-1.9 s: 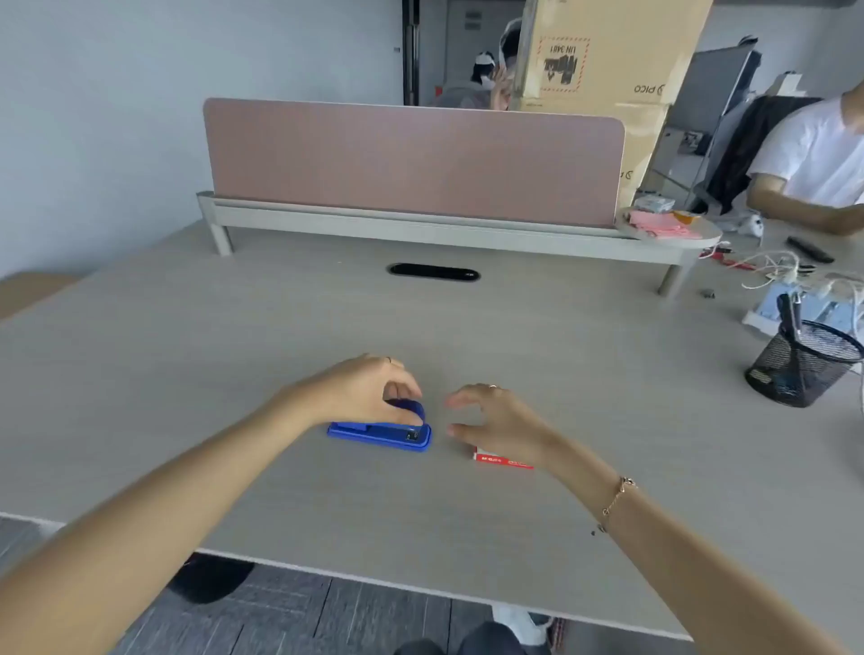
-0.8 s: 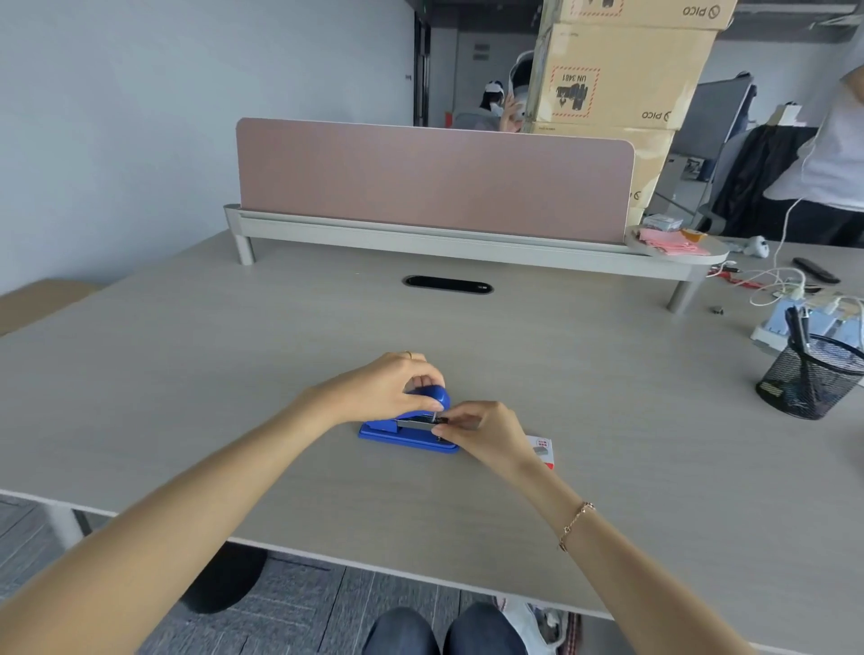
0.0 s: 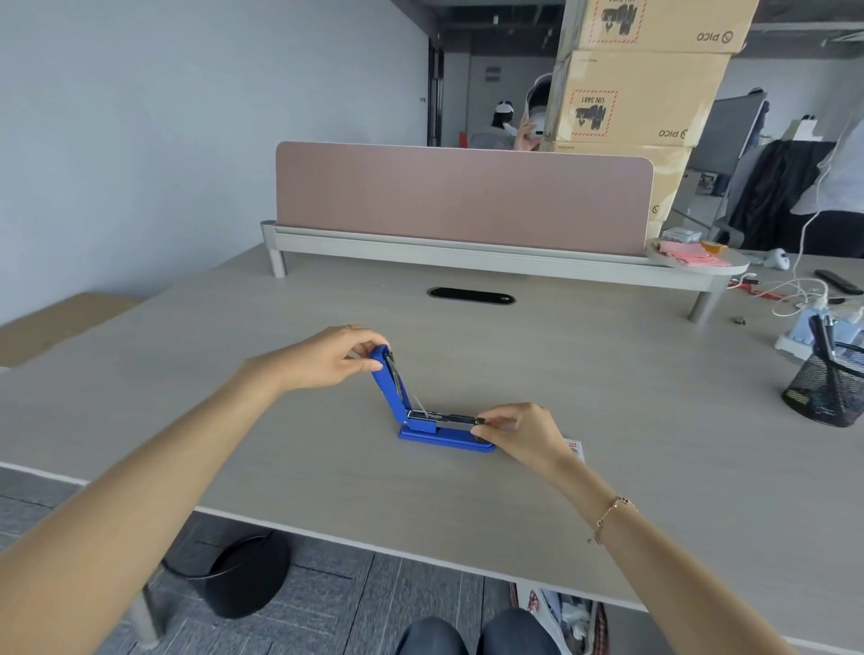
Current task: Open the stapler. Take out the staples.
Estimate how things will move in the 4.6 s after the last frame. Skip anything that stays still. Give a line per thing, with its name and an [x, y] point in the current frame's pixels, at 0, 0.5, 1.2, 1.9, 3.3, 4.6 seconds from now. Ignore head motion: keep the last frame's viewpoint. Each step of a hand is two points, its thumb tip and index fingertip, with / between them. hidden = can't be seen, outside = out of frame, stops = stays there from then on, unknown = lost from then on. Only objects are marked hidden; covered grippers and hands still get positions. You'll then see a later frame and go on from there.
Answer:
blue stapler: [427, 424] [409, 427] [440, 432] [463, 434] stops
left hand: [378, 364]/[387, 357] [334, 412]/[336, 407] [391, 417]/[391, 390] [525, 455]/[521, 425] [528, 457]/[519, 439] [523, 422]/[516, 429]
right hand: [475, 427]/[476, 426] [474, 428]/[475, 425] [503, 430]/[500, 422] [568, 469]/[568, 440] [593, 473]/[587, 450] [588, 470]/[585, 448]

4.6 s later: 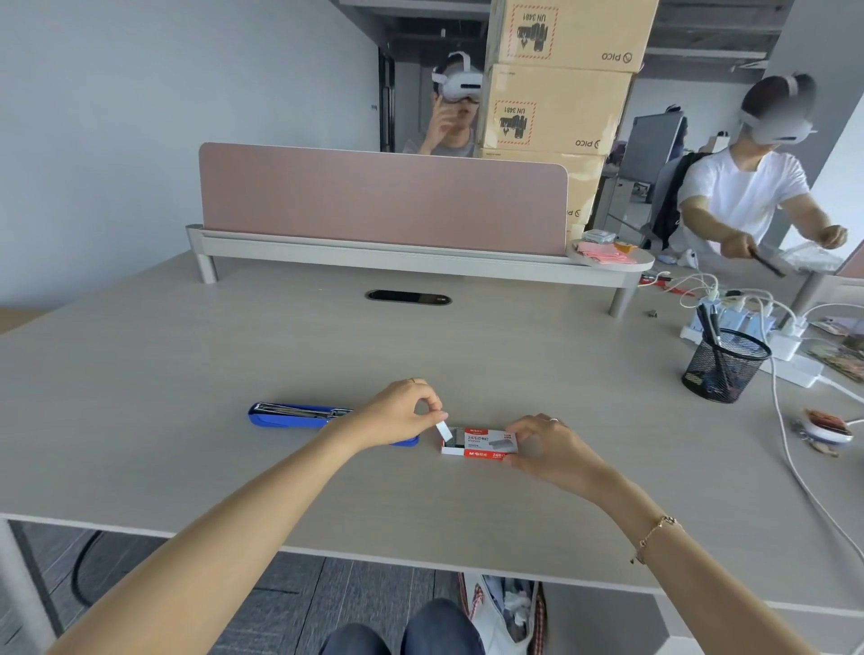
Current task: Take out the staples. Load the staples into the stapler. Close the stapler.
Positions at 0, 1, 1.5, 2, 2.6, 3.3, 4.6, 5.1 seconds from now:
blue stapler: [317, 419] [317, 419] [317, 419] [317, 419] [330, 415] [319, 409] [361, 406] [352, 408]
silver strip of staples: [444, 431] [402, 411] [394, 410] [394, 411] [387, 415] hidden hidden hidden
left hand: [443, 415]/[436, 421] [400, 389]/[401, 399] [390, 416]/[389, 414] [392, 418]/[391, 414] [356, 429]/[361, 409] [272, 422]/[279, 408] [383, 423]/[389, 403] [360, 424]/[364, 408]
right hand: [504, 456]/[502, 435] [409, 415]/[413, 407] [407, 410]/[404, 407] [405, 409]/[403, 412] [402, 416]/[403, 412] [402, 434]/[406, 422] [403, 436]/[407, 429] [399, 403]/[400, 387]

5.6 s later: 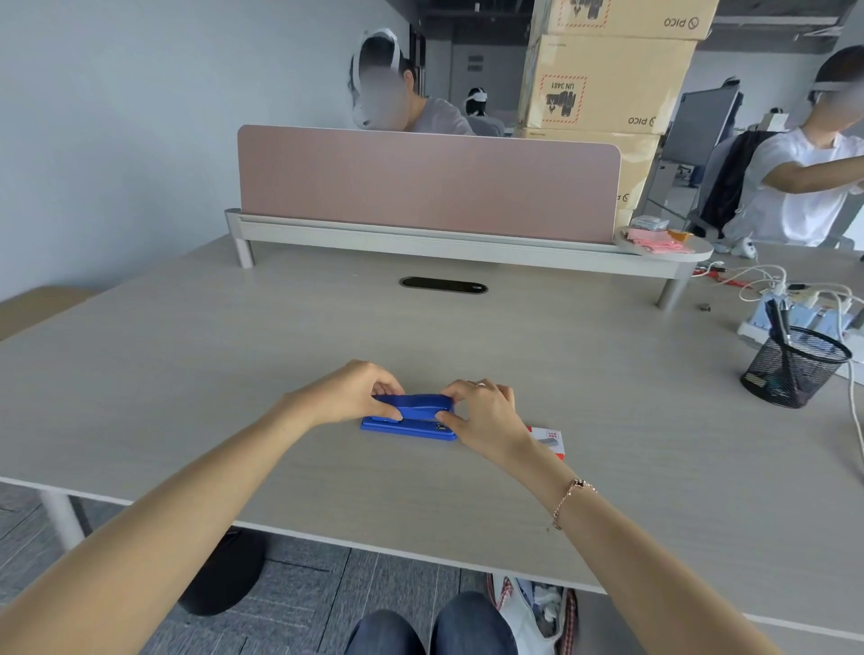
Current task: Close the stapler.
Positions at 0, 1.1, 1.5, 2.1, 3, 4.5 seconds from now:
blue stapler: [410, 416] [409, 414] [409, 414] [440, 365] [475, 298] [477, 287]
left hand: [401, 417]/[409, 404] [384, 422]/[391, 410] [384, 419]/[392, 409] [418, 370]/[423, 363] [460, 305]/[461, 301] [454, 296]/[452, 285]
right hand: [442, 404]/[441, 394] [433, 431]/[447, 415] [432, 434]/[447, 422] [463, 377]/[471, 364] [491, 308]/[495, 300] [491, 301]/[500, 294]

